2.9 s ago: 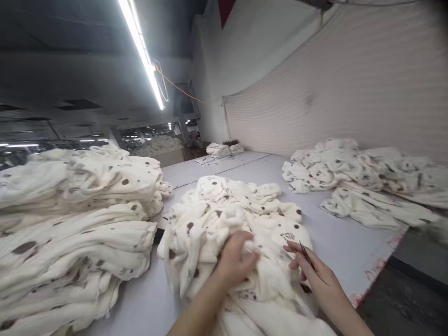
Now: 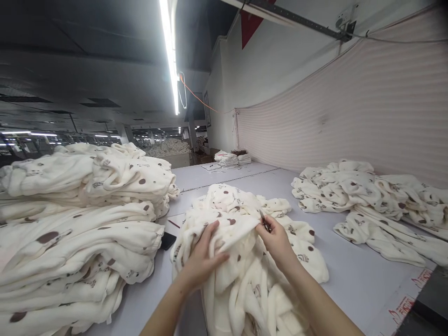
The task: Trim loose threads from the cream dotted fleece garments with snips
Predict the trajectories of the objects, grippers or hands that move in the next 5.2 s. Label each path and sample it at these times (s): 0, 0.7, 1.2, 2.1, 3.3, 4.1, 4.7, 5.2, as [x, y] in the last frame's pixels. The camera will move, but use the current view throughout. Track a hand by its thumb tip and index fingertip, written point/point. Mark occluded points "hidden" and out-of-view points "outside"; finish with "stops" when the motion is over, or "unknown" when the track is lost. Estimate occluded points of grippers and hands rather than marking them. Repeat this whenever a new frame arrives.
black thread snips: [265, 222] [230, 250] [268, 227] [243, 245] [233, 251] [262, 226] [258, 226] [271, 227]
cream dotted fleece garment: [234, 261] [219, 263] [228, 266] [223, 274] [206, 273] [222, 266] [225, 267] [244, 275]
left hand: [224, 254]/[222, 226] [212, 231]/[212, 235] [202, 229]/[202, 234] [208, 240]/[215, 240] [210, 279]/[213, 262] [189, 221]/[195, 224] [218, 285]/[209, 256] [229, 265]/[226, 249]
right hand: [257, 224]/[261, 230] [220, 250]/[229, 252] [255, 226]/[258, 230] [235, 243]/[232, 244] [219, 247]/[221, 235] [252, 224]/[247, 224] [246, 222]/[241, 223] [263, 225]/[259, 225]

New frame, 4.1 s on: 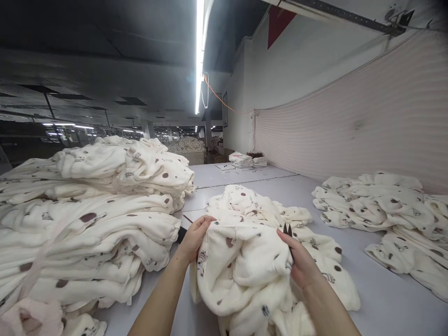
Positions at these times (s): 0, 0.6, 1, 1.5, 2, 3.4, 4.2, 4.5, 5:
black thread snips: [288, 233] [283, 233] [298, 236] outside outside outside [319, 331] outside [325, 314]
cream dotted fleece garment: [244, 269] [247, 271] [263, 282] [272, 273] [256, 268] [254, 314] [259, 294] [257, 287] [266, 287]
left hand: [212, 218]/[216, 222] [240, 287]/[232, 256] [245, 268]/[243, 251] [258, 255]/[255, 237] [243, 231]/[243, 228] outside outside outside/[282, 333] [277, 320]/[287, 323]
right hand: [276, 230]/[269, 229] [270, 227]/[263, 226] [289, 232]/[283, 231] [327, 324]/[305, 327] [314, 330]/outside outside outside/[316, 333] outside [316, 313]/[308, 315]

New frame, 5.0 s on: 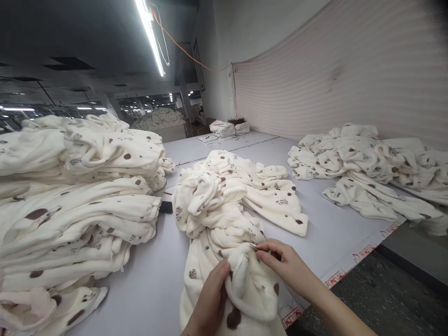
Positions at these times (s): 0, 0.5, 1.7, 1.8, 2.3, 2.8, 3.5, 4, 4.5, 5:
black thread snips: [266, 250] [269, 310] [253, 313] [255, 290] [251, 304] [255, 305] [244, 331] [253, 252] [244, 313] [248, 309]
cream dotted fleece garment: [224, 241] [219, 259] [208, 275] [209, 272] [209, 265] [210, 261] [214, 267] stops
left hand: [229, 262]/[240, 261] [223, 275]/[229, 260] [215, 330]/[220, 306] [215, 319]/[228, 313] [213, 301]/[227, 294] [214, 295]/[231, 286] [229, 276]/[241, 266] [207, 310]/[208, 308] [206, 320]/[204, 311] [210, 327]/[221, 311]
right hand: [258, 251]/[255, 253] [251, 319]/[248, 304] [261, 318]/[245, 304] [261, 299]/[249, 288] [246, 308]/[238, 301] [248, 306]/[242, 289] outside/[230, 312] [246, 252]/[243, 247] [237, 314]/[229, 298] [249, 311]/[233, 292]

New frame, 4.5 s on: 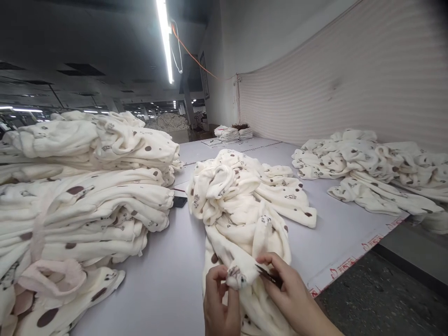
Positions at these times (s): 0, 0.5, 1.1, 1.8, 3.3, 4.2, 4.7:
black thread snips: [270, 275] [272, 273] [262, 269] [263, 271] [256, 267] [260, 263] [273, 262]
left hand: [236, 279]/[232, 275] [241, 284]/[248, 274] [235, 268]/[248, 261] [244, 267]/[255, 264] [225, 284]/[229, 282] [230, 266]/[243, 255] [228, 261]/[240, 247]
right hand: [263, 277]/[254, 264] [273, 275]/[258, 259] [262, 272]/[254, 266] [264, 269]/[256, 263] [251, 267]/[250, 262] [257, 265]/[249, 259] [261, 271]/[258, 257]

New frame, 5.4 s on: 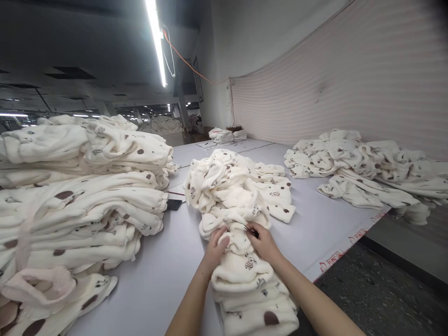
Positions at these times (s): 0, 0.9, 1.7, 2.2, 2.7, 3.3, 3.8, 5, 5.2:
black thread snips: [252, 231] [253, 250] [248, 251] [255, 259] [259, 261] [251, 258] [241, 262] [244, 248] [243, 253]
cream dotted fleece garment: [236, 233] [232, 233] [231, 231] [232, 229] [231, 230] [230, 231] [227, 228] stops
left hand: [225, 237]/[225, 229] [228, 268]/[220, 262] [227, 262]/[227, 255] [226, 254]/[225, 247] [224, 253]/[225, 242] [226, 269]/[223, 269] [226, 270]/[224, 266] [226, 255]/[234, 249] [227, 256]/[233, 250]
right hand: [249, 233]/[245, 232] [244, 250]/[243, 254] [244, 255]/[237, 251] [252, 263]/[246, 255] [250, 258]/[243, 256] [241, 256]/[246, 262] [240, 265]/[235, 262] [240, 249]/[235, 249] [240, 250]/[234, 247]

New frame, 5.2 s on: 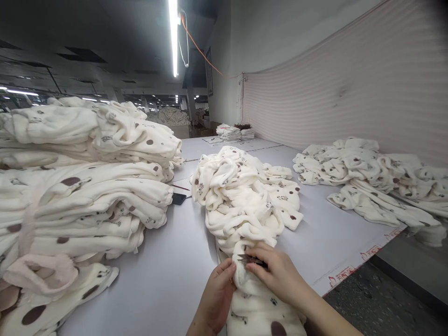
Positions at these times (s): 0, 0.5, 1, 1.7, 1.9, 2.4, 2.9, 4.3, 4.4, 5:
black thread snips: [254, 260] [250, 296] [263, 273] [263, 266] [259, 250] [262, 263] [253, 280] [254, 270] [253, 271] [255, 262]
left hand: [238, 262]/[245, 257] [239, 248]/[241, 243] [245, 282]/[244, 276] [242, 276]/[242, 266] [237, 267]/[245, 264] [238, 266]/[247, 264] [237, 263]/[248, 257] [237, 276]/[240, 265] [237, 276]/[239, 265] [227, 260]/[239, 252]
right hand: [251, 257]/[245, 253] [254, 304]/[246, 290] [256, 274]/[255, 275] [267, 269]/[257, 261] [265, 253]/[260, 250] [254, 263]/[249, 260] [253, 280]/[246, 276] [249, 274]/[248, 277] [251, 276]/[249, 275] [251, 265]/[249, 263]

